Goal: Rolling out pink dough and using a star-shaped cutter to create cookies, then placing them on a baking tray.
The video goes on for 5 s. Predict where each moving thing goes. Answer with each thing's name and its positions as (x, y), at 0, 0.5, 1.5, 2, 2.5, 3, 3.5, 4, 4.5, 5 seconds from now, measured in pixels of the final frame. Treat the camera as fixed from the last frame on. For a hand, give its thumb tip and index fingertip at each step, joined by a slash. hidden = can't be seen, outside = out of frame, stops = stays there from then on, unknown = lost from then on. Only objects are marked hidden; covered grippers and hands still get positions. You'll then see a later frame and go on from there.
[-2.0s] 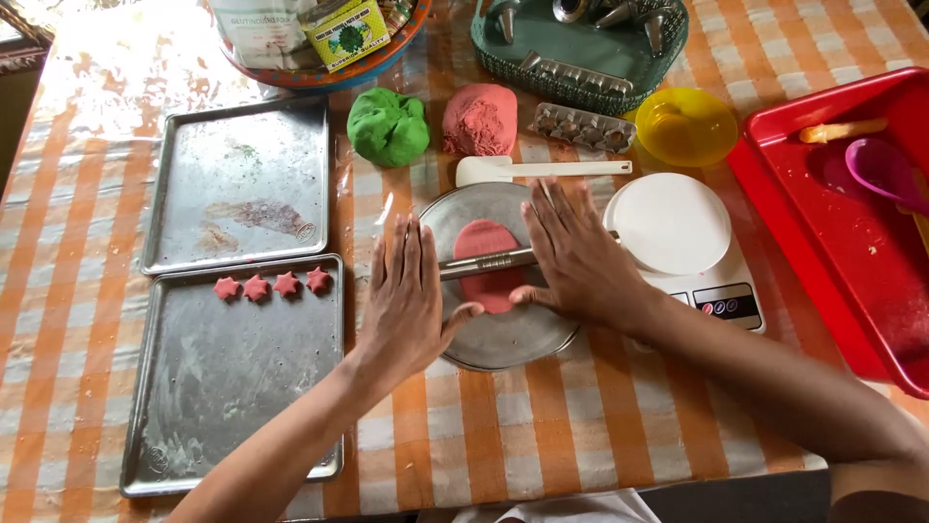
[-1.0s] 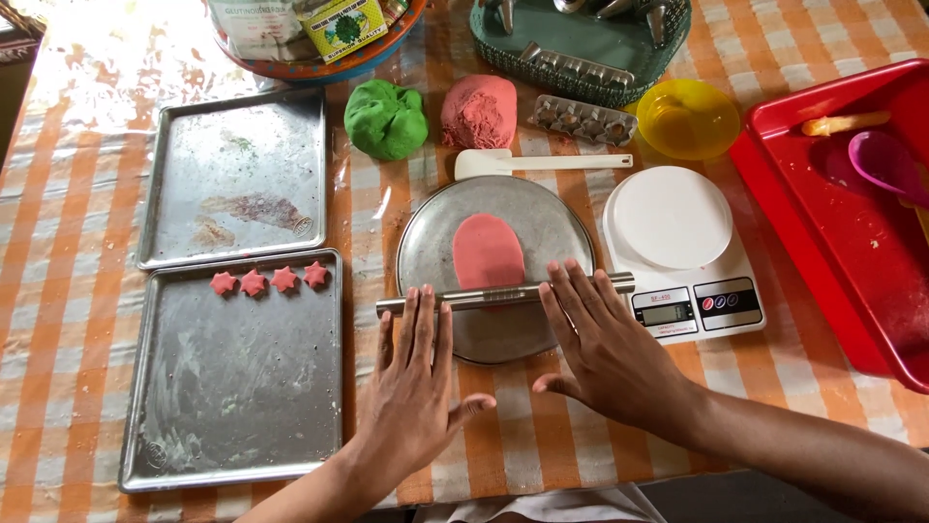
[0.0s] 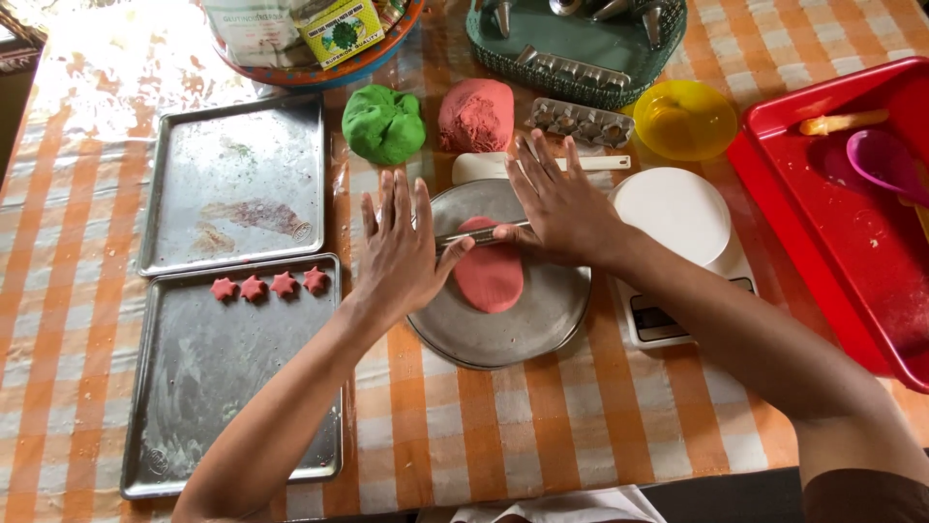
steel rolling pin: (486, 235) (479, 217) (497, 267) (501, 288) (501, 287) (490, 253) (482, 227) (484, 233) (494, 267) (500, 289)
left hand: (476, 241)/(420, 187) (462, 194)/(407, 132) (497, 338)/(441, 257) (498, 390)/(446, 292) (500, 381)/(443, 289) (487, 284)/(428, 225) (473, 211)/(413, 161) (477, 238)/(417, 175) (490, 306)/(434, 234) (499, 364)/(441, 281)
right hand: (491, 236)/(509, 164) (490, 183)/(494, 117) (509, 326)/(526, 226) (524, 372)/(529, 272) (526, 370)/(531, 270) (500, 280)/(517, 197) (482, 212)/(504, 145) (487, 246)/(503, 163) (504, 316)/(515, 215) (513, 376)/(523, 269)

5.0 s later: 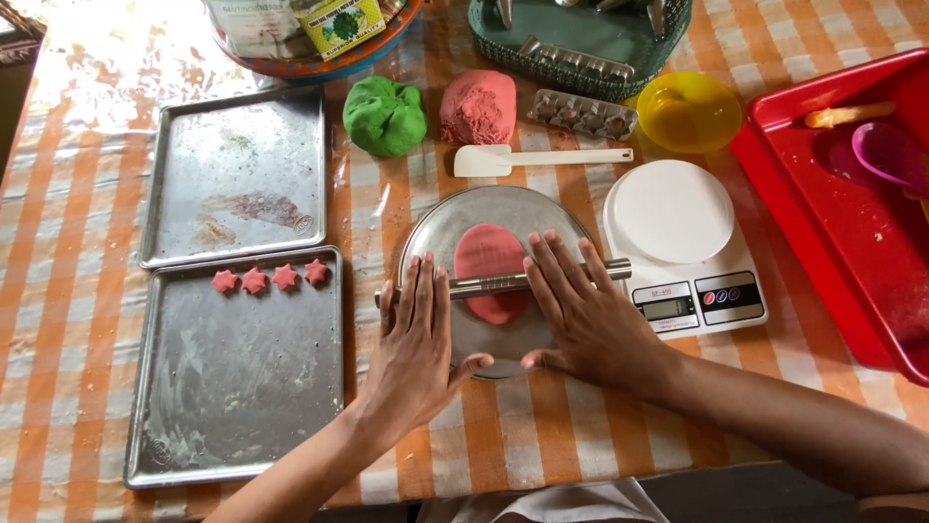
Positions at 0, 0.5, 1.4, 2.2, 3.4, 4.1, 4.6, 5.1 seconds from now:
steel rolling pin: (502, 283) (503, 289) (510, 315) (497, 259) (490, 229) (484, 210) (489, 229) (489, 233)
left hand: (501, 358)/(443, 274) (489, 340)/(439, 254) (503, 420)/(449, 320) (487, 302)/(434, 235) (488, 291)/(425, 219) (473, 263)/(424, 202) (482, 308)/(429, 237) (486, 300)/(428, 229)
right hand: (515, 371)/(526, 263) (517, 335)/(537, 232) (533, 408)/(545, 301) (508, 297)/(525, 212) (509, 286)/(528, 199) (506, 256)/(525, 185) (515, 300)/(532, 217) (507, 285)/(533, 197)

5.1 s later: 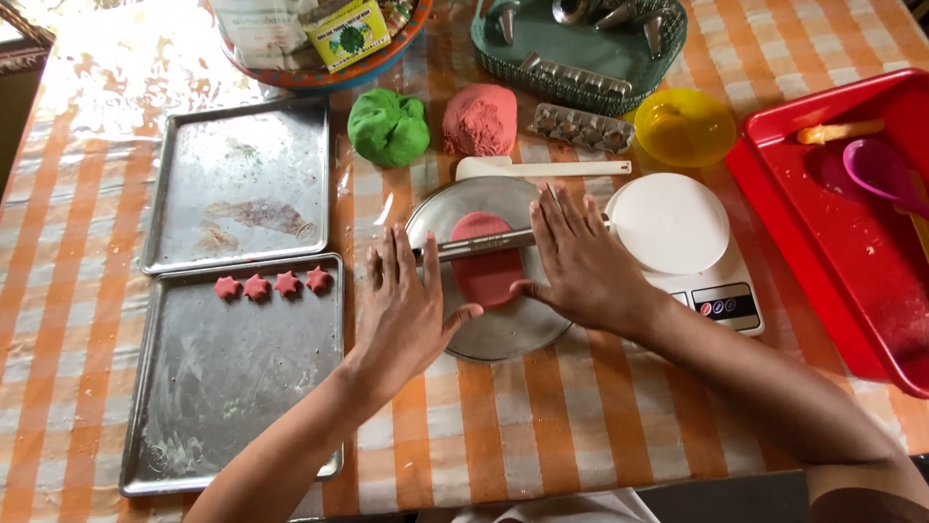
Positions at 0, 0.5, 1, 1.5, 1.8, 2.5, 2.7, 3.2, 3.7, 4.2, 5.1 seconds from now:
steel rolling pin: (491, 243) (495, 261) (497, 278) (500, 288) (500, 297) (493, 261) (488, 249) (483, 222) (487, 233) (496, 272) (502, 290)
left hand: (487, 308)/(430, 238) (498, 350)/(440, 268) (501, 370)/(442, 283) (493, 360)/(441, 272) (498, 384)/(443, 290) (490, 294)/(425, 230) (485, 260)/(423, 204) (467, 193)/(409, 141) (477, 232)/(423, 175) (497, 326)/(437, 253) (495, 370)/(445, 282)
right hand: (508, 294)/(533, 208) (508, 329)/(538, 242) (515, 353)/(537, 258) (510, 354)/(535, 256) (517, 374)/(539, 274) (503, 299)/(523, 209) (495, 273)/(513, 185) (486, 207)/(485, 137) (490, 249)/(498, 172) (511, 341)/(525, 240) (521, 368)/(531, 272)

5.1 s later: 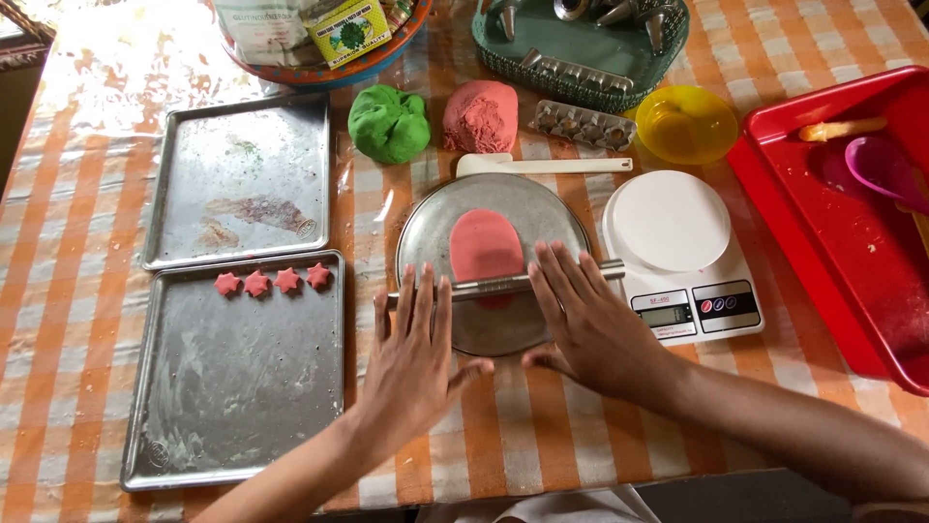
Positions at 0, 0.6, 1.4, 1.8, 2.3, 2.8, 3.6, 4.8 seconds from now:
steel rolling pin: (501, 286) (490, 235) (480, 210) (487, 231) (498, 276) (503, 299) (492, 258) (488, 235)
left hand: (493, 366)/(443, 278) (479, 232)/(421, 182) (460, 173)/(408, 112) (483, 240)/(431, 170) (501, 348)/(448, 267) (500, 405)/(454, 309) (492, 291)/(437, 233) (486, 246)/(435, 178)
right hand: (519, 364)/(530, 268) (491, 241)/(509, 167) (485, 168)/(485, 104) (492, 249)/(502, 166) (516, 360)/(523, 255) (530, 403)/(533, 300) (503, 301)/(518, 213) (490, 257)/(504, 170)

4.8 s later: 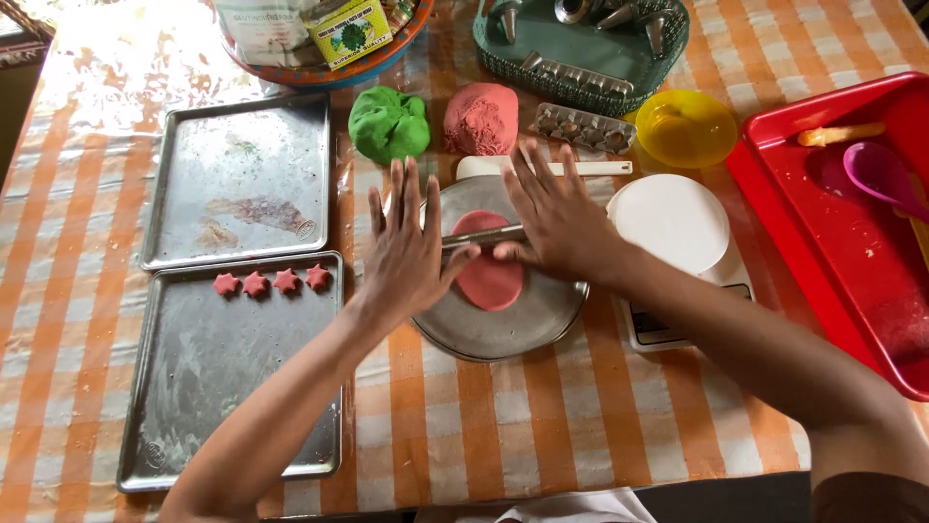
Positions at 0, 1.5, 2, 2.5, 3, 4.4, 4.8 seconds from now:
steel rolling pin: (488, 237) (500, 291) (489, 246) (484, 224) (484, 227) (501, 305) (495, 270)
left hand: (486, 248)/(436, 180) (496, 362)/(441, 280) (475, 237)/(424, 187) (457, 180)/(404, 121) (460, 185)/(412, 138) (493, 397)/(452, 303) (486, 301)/(440, 239)
right hand: (490, 259)/(504, 172) (521, 366)/(538, 266) (497, 250)/(517, 176) (493, 184)/(499, 115) (485, 196)/(497, 137) (530, 396)/(542, 290) (508, 311)/(529, 222)

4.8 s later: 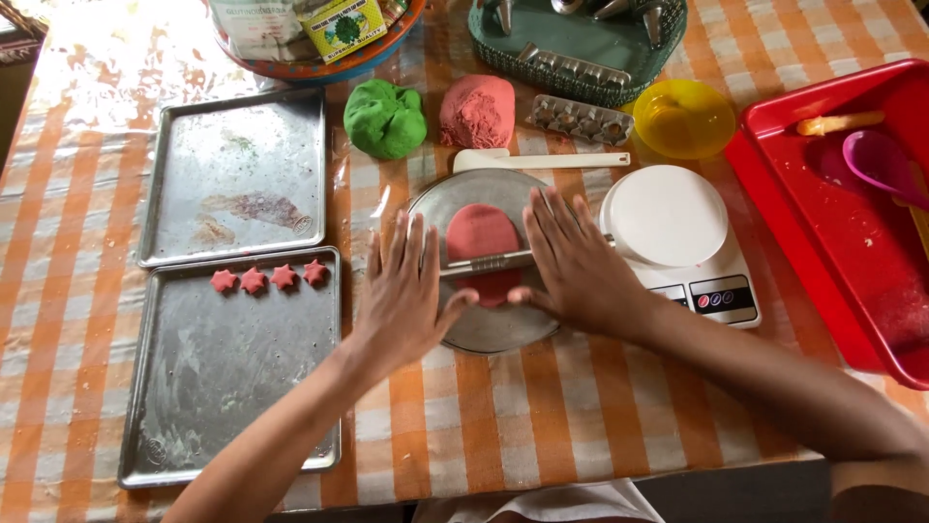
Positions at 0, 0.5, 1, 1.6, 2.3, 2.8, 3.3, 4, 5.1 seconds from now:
steel rolling pin: (492, 263) (481, 226) (475, 208) (478, 224) (494, 276) (499, 298) (490, 261) (478, 221) (484, 250)
left hand: (484, 294)/(437, 232) (459, 193)/(418, 148) (446, 147)/(390, 88) (459, 186)/(410, 131) (495, 328)/(440, 254) (497, 383)/(445, 292) (489, 286)/(432, 227) (463, 187)/(413, 137) (482, 272)/(433, 204)
right hand: (506, 304)/(526, 215) (487, 206)/(511, 140) (482, 151)/(494, 82) (479, 200)/(494, 131) (509, 350)/(527, 245) (523, 392)/(531, 287) (498, 298)/(516, 209) (475, 190)/(496, 121) (496, 282)/(506, 188)

